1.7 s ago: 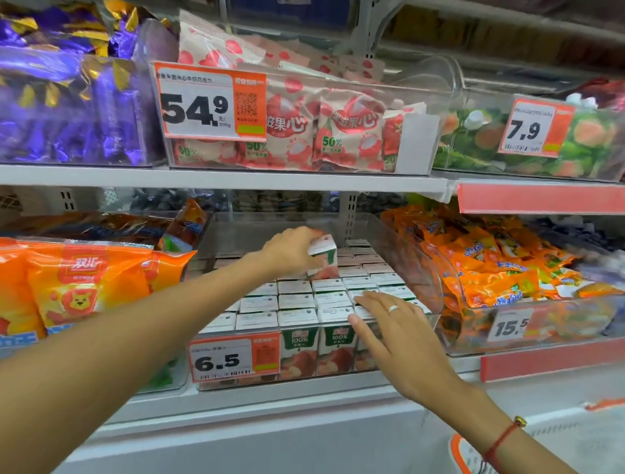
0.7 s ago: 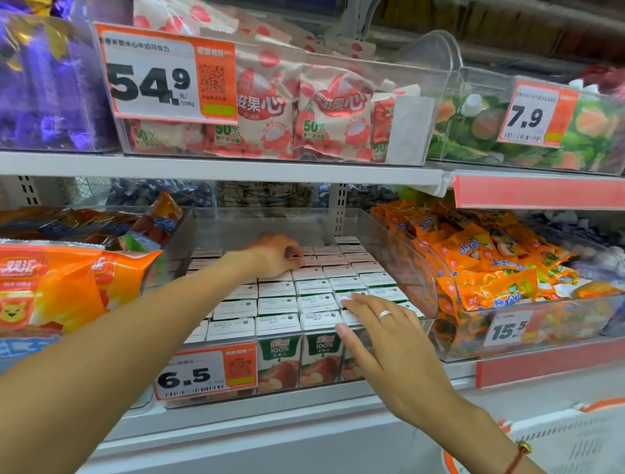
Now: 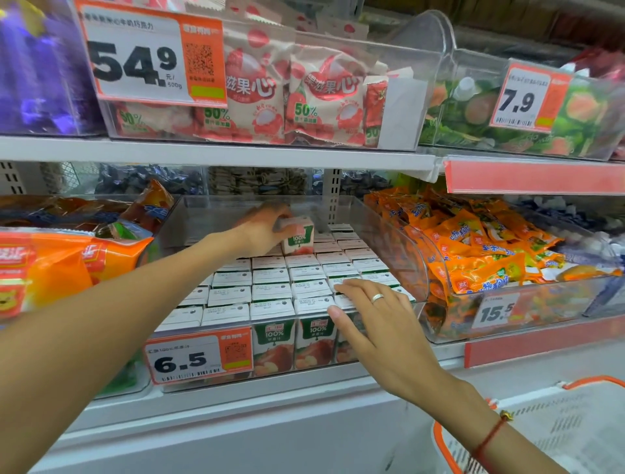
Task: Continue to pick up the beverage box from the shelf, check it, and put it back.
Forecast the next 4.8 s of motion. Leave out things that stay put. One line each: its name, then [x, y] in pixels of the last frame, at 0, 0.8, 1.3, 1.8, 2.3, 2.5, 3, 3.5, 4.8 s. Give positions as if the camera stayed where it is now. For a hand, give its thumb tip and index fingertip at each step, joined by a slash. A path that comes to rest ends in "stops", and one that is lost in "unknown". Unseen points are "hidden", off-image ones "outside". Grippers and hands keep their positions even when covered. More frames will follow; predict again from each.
small apple juice carton: [298, 238] [250, 400] [242, 389] [236, 375] [223, 385] [237, 379] [243, 372] [236, 365] [239, 371]
left hand: [299, 228]/[291, 218] [240, 324]/[249, 325] [232, 361]/[229, 338] [227, 347]/[228, 327] [237, 344]/[235, 341] [233, 344]/[244, 335] [219, 343]/[241, 330] [220, 343]/[232, 339] [252, 405]/[236, 332]
right hand: [331, 306]/[330, 286] [248, 347]/[238, 358] [249, 344]/[238, 340] [251, 408]/[242, 362] [215, 433]/[233, 372] [236, 416]/[249, 357] [229, 408]/[255, 360] [256, 389]/[246, 373] [261, 358]/[260, 358]

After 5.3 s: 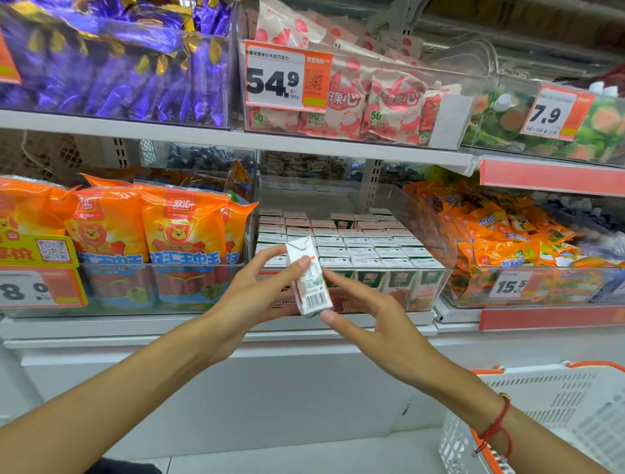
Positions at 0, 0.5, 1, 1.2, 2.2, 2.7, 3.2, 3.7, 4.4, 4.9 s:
small apple juice carton: [310, 276] [325, 293] [321, 273] [323, 279] [337, 275] [347, 202] [359, 205] [350, 215] [347, 225] [347, 225]
left hand: [309, 261]/[299, 243] [312, 274]/[313, 315] [315, 266]/[311, 253] [322, 278]/[322, 249] [334, 286]/[336, 251] [349, 212]/[337, 190] [357, 210]/[357, 188] [353, 217]/[349, 204] [345, 216]/[344, 212] [345, 209]/[339, 211]
right hand: [322, 311]/[317, 264] [343, 276]/[331, 299] [338, 288]/[329, 259] [326, 307]/[334, 263] [348, 287]/[347, 249] [379, 255]/[375, 250] stops

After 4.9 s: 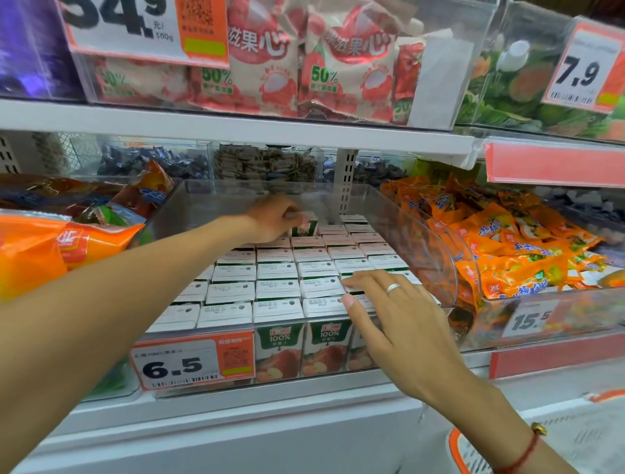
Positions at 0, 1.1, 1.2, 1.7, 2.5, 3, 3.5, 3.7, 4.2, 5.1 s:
small apple juice carton: [304, 226] outside outside [227, 430] [210, 462] [210, 471] outside [197, 434] [199, 427] [152, 448]
left hand: [306, 219]/[300, 221] [224, 368]/[248, 366] [235, 379]/[255, 367] [233, 372]/[239, 363] [255, 386]/[245, 371] [238, 387]/[263, 383] [221, 400]/[249, 371] [227, 369]/[222, 357] [213, 362]/[235, 344] [247, 439]/[221, 337]
right hand: [349, 296]/[340, 284] [255, 393]/[246, 386] [261, 377]/[247, 386] [263, 423]/[256, 387] [233, 472]/[264, 411] [250, 436]/[240, 408] outside/[231, 405] [210, 453]/[246, 380] [247, 423]/[240, 388] [249, 392]/[258, 354]

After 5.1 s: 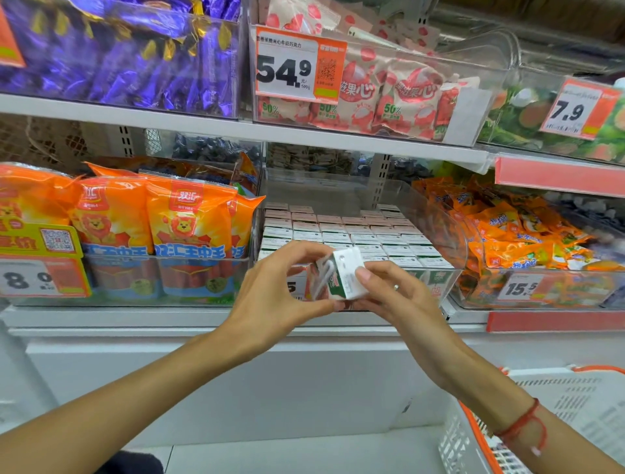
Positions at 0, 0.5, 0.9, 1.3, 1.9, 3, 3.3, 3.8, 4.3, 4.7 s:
small apple juice carton: [338, 276] [339, 283] [325, 268] [332, 286] [342, 268] [345, 224] [342, 191] [350, 212] stops
left hand: [351, 303]/[342, 252] [344, 308]/[343, 257] [322, 250]/[318, 233] [323, 262]/[320, 298] [338, 260]/[327, 247] [344, 231]/[345, 190] [344, 192]/[338, 171] [356, 212]/[354, 199] [354, 212]/[355, 210] [408, 262]/[407, 263]
right hand: [359, 275]/[349, 271] [363, 278]/[351, 268] [335, 305]/[334, 254] [352, 269]/[336, 280] [353, 290]/[350, 253] [377, 251]/[380, 223] [388, 256]/[376, 255] [393, 260]/[374, 253] [397, 261]/[382, 249] [436, 289]/[419, 264]

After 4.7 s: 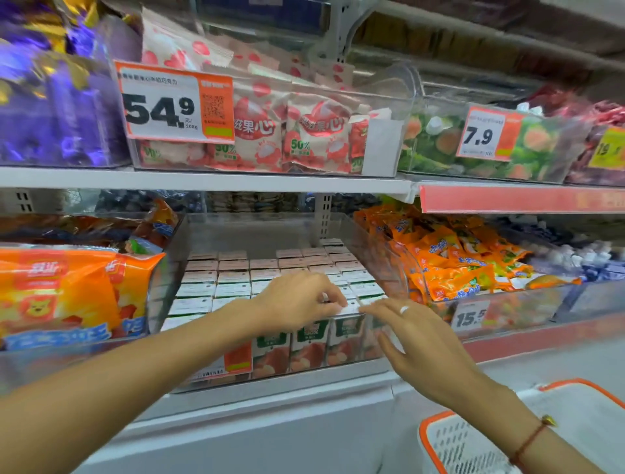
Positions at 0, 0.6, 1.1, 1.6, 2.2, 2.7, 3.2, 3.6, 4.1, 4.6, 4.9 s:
small apple juice carton: [344, 338] [344, 338] [350, 318] [289, 315] [193, 429] [197, 428] [182, 410] [185, 417] [181, 406] [188, 394] [195, 393]
left hand: [344, 307]/[346, 306] [352, 315]/[329, 301] [352, 291]/[332, 283] [272, 263]/[281, 265] [231, 355]/[246, 360] [233, 354]/[248, 353] [221, 336]/[230, 340] [245, 361]/[247, 356] [230, 346]/[243, 334] [237, 347]/[231, 341] [230, 348]/[238, 338]
right hand: [379, 334]/[357, 307] [381, 336]/[366, 300] [380, 340]/[369, 298] [327, 297]/[304, 301] [253, 360]/[238, 374] [252, 353]/[241, 367] [243, 408]/[238, 369] [220, 430]/[244, 378] [225, 425]/[235, 365] [227, 411]/[257, 345] [247, 385]/[243, 364]

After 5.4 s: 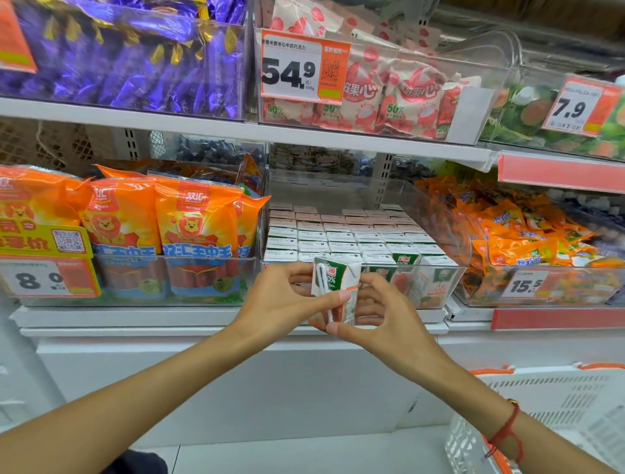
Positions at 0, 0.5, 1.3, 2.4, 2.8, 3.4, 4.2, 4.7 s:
small apple juice carton: [336, 291] [347, 287] [339, 295] [349, 277] [389, 218] [412, 263] [408, 285] [408, 285]
left hand: [350, 293]/[336, 270] [349, 309]/[352, 254] [328, 263]/[331, 288] [338, 262]/[339, 259] [382, 214]/[371, 201] [423, 252]/[413, 232] [369, 257]/[368, 249] [368, 257]/[370, 248]
right hand: [321, 327]/[339, 284] [365, 279]/[359, 293] [354, 279]/[342, 276] [346, 307]/[352, 253] [422, 282]/[426, 255] [429, 288]/[432, 259] [407, 243]/[401, 232] [394, 254]/[388, 244]

